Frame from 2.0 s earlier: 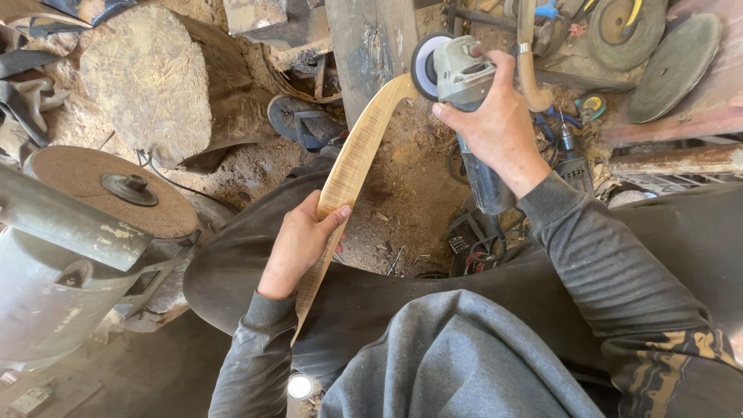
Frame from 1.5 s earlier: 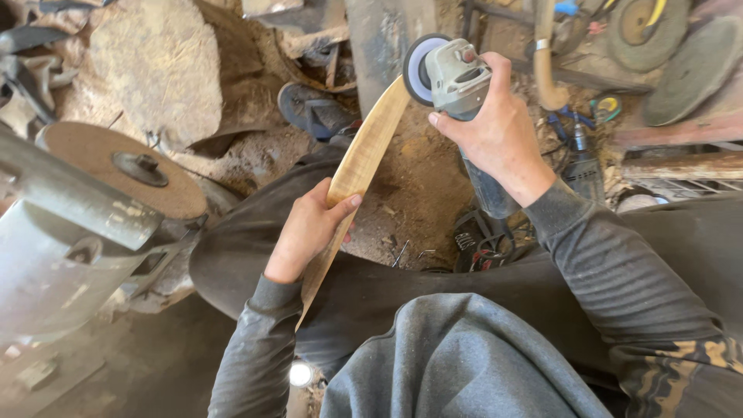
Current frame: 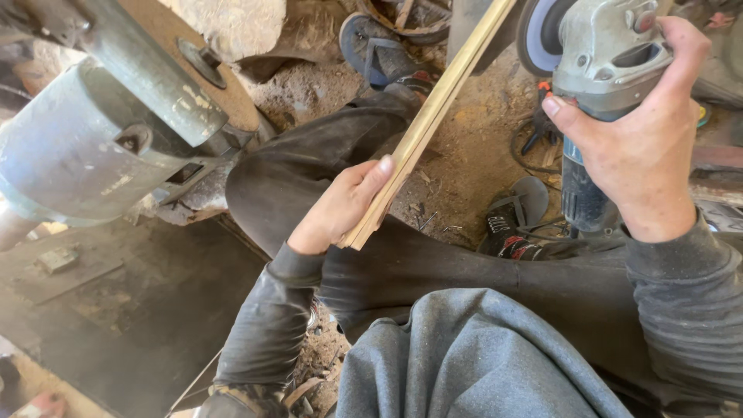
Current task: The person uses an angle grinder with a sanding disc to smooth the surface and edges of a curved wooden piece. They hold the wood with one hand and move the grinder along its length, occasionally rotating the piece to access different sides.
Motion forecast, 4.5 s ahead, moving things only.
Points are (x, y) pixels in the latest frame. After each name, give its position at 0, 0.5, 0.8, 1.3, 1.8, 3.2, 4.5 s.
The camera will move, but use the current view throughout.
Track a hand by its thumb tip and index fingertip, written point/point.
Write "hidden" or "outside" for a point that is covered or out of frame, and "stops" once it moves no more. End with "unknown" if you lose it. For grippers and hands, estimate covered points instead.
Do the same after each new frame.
curved wooden sheath: (447, 87) (474, 75) (460, 95) (459, 89) (466, 91) (482, 96) (490, 62)
angle grinder with sanding disc: (599, 110) (601, 128) (584, 143) (559, 167) (513, 230) (574, 164) (554, 188)
left hand: (392, 170)/(396, 190) (402, 183)/(411, 162) (399, 208)/(402, 162) (402, 194)/(405, 145) (404, 182)/(411, 143) (409, 173)/(420, 144) (433, 114)/(448, 82)
right hand: (561, 110)/(649, 43) (551, 117)/(638, 54) (537, 137)/(610, 74) (509, 174)/(558, 99) (483, 243)/(500, 179) (523, 173)/(575, 102) (501, 198)/(549, 125)

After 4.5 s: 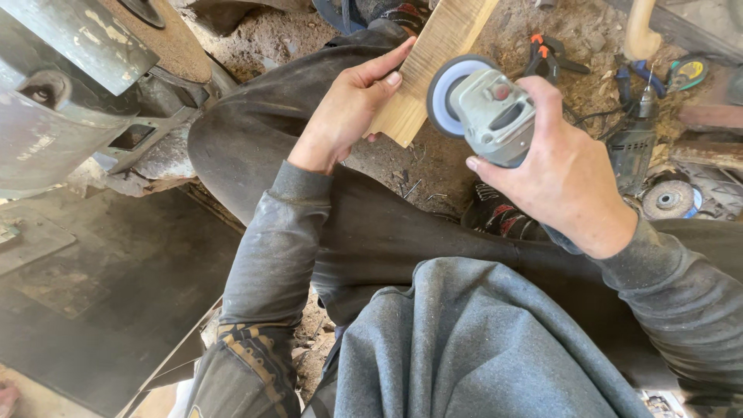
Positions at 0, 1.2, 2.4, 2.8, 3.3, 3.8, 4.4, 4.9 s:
curved wooden sheath: (460, 16) outside (460, 7) (459, 12) (451, 21) (440, 27) (450, 18) (456, 6)
angle grinder with sanding disc: (520, 153) (506, 162) (587, 59) (522, 118) (502, 141) outside (587, 42) (475, 161)
left hand: (400, 75)/(416, 39) (402, 69)/(419, 31) (366, 115)/(382, 87) (352, 124)/(369, 97) (350, 123)/(368, 97) (339, 125)/(360, 104) (337, 119)/(355, 145) (344, 105)/(367, 124)
right hand: (467, 165)/(516, 85) (466, 172)/(512, 91) (531, 59)/outside (485, 135)/(528, 55) (470, 158)/(505, 84) outside (537, 33)/outside (434, 178)/(476, 79)

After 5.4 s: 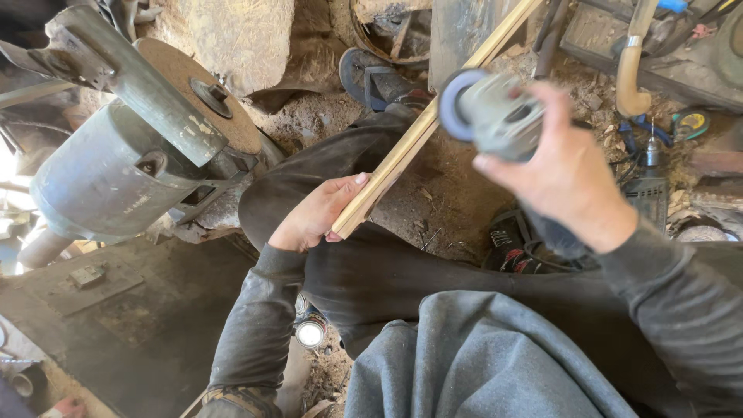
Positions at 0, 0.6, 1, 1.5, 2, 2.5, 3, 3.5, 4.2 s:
curved wooden sheath: (435, 113) outside outside outside (410, 3) outside (433, 62) (453, 82) (436, 90)
angle grinder with sanding disc: (525, 153) (678, 111) (658, 115) (649, 102) (654, 91) (661, 87) (666, 87) (660, 97) (565, 145)
left hand: (362, 176)/(378, 197) (336, 143)/(387, 121) (395, 32)/(422, 37) outside outside outside (413, 21)/(452, 42) (434, 79)/(462, 76) (405, 181)/(430, 187)
right hand: (480, 161)/(530, 91) (652, 85)/outside (634, 83)/(724, 40) (626, 77)/(705, 34) (634, 52)/(714, 7) (637, 44)/outside (644, 45)/(727, 4) (632, 64)/(710, 23) (518, 157)/(580, 77)

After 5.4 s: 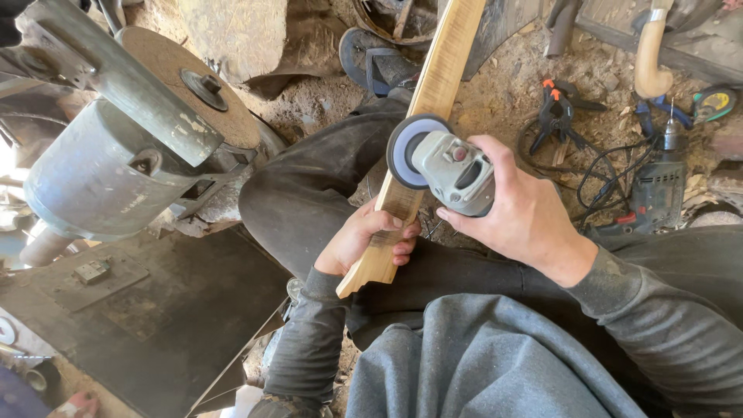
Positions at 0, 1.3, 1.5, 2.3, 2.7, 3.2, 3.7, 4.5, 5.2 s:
curved wooden sheath: (428, 109) (416, 129) (408, 149) (414, 147) (418, 140) (432, 148) (437, 144) (423, 153) (399, 141)
angle grinder with sanding disc: (482, 200) (459, 208) (493, 154) (509, 142) (458, 220) (585, 111) (488, 237) (482, 242) (620, 111)
left hand: (398, 226)/(417, 200) (366, 249)/(388, 223) (366, 248)/(392, 220) (367, 250)/(397, 217) (367, 253)/(394, 221) (389, 260)/(410, 206) (379, 254)/(388, 188) (368, 249)/(381, 183) (373, 208)/(381, 187)
right hand: (445, 209)/(480, 138) (428, 225)/(449, 151) (457, 165)/(498, 92) (463, 151)/(504, 77) (431, 237)/(446, 167) (552, 106)/(625, 44) (460, 252)/(482, 173) (459, 257)/(473, 184) (571, 94)/(661, 23)

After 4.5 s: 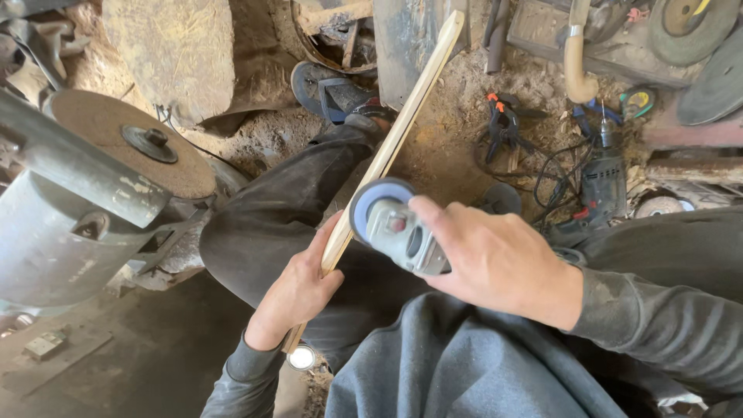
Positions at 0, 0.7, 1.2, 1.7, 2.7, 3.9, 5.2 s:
curved wooden sheath: (376, 172) (351, 164) (364, 175) (371, 183) (373, 187) (373, 198) (371, 201)
angle grinder with sanding disc: (439, 253) (546, 114) (466, 153) (480, 123) (495, 104) (516, 112) (517, 108)
left hand: (334, 274)/(339, 207) (335, 231)/(340, 210) (367, 196)/(382, 192) (375, 203)/(389, 195) (378, 207)/(392, 199) (378, 225)/(393, 210) (379, 223)/(378, 226)
right hand: (421, 270)/(422, 199) (500, 103)/(565, 34) (428, 165)/(463, 92) (444, 126)/(490, 59) (460, 99)/(511, 42) (480, 103)/(538, 50) (483, 97)/(537, 47)

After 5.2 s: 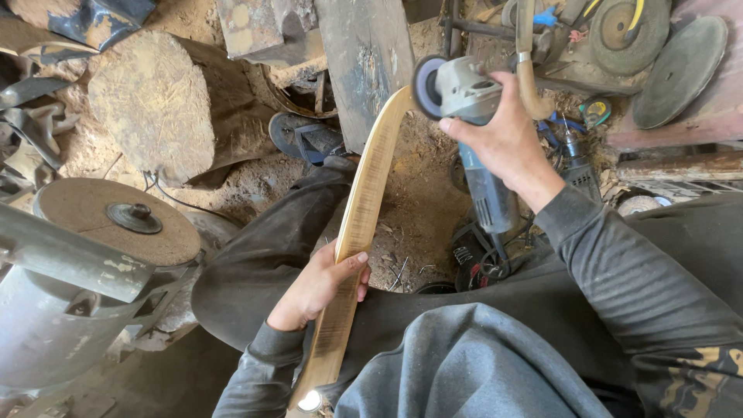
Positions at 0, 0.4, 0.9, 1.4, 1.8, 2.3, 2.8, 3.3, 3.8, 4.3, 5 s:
curved wooden sheath: (355, 236) (353, 234) (352, 237) (355, 238) (353, 246) (337, 229) (331, 233) (337, 236) stops
angle grinder with sanding disc: (478, 135) (480, 132) (476, 140) (468, 139) (453, 158) (484, 128) (468, 139) (437, 182) (478, 137) (514, 114) (470, 164)
left hand: (365, 256)/(365, 258) (363, 253)/(364, 254) (366, 260)/(365, 258) (363, 260)/(374, 249) (365, 261)/(369, 259) (341, 252)/(355, 242) (337, 254)/(356, 235) (341, 256)/(360, 240) (344, 258)/(363, 239) (343, 262)/(358, 248) (341, 260)/(357, 247)
right hand: (445, 129)/(488, 79) (446, 125)/(489, 75) (450, 122)/(485, 87) (428, 137)/(472, 82) (417, 162)/(453, 96) (447, 120)/(497, 63) (436, 138)/(478, 80) (404, 192)/(430, 124) (438, 139)/(481, 80) (470, 110)/(526, 49) (434, 167)/(469, 104)

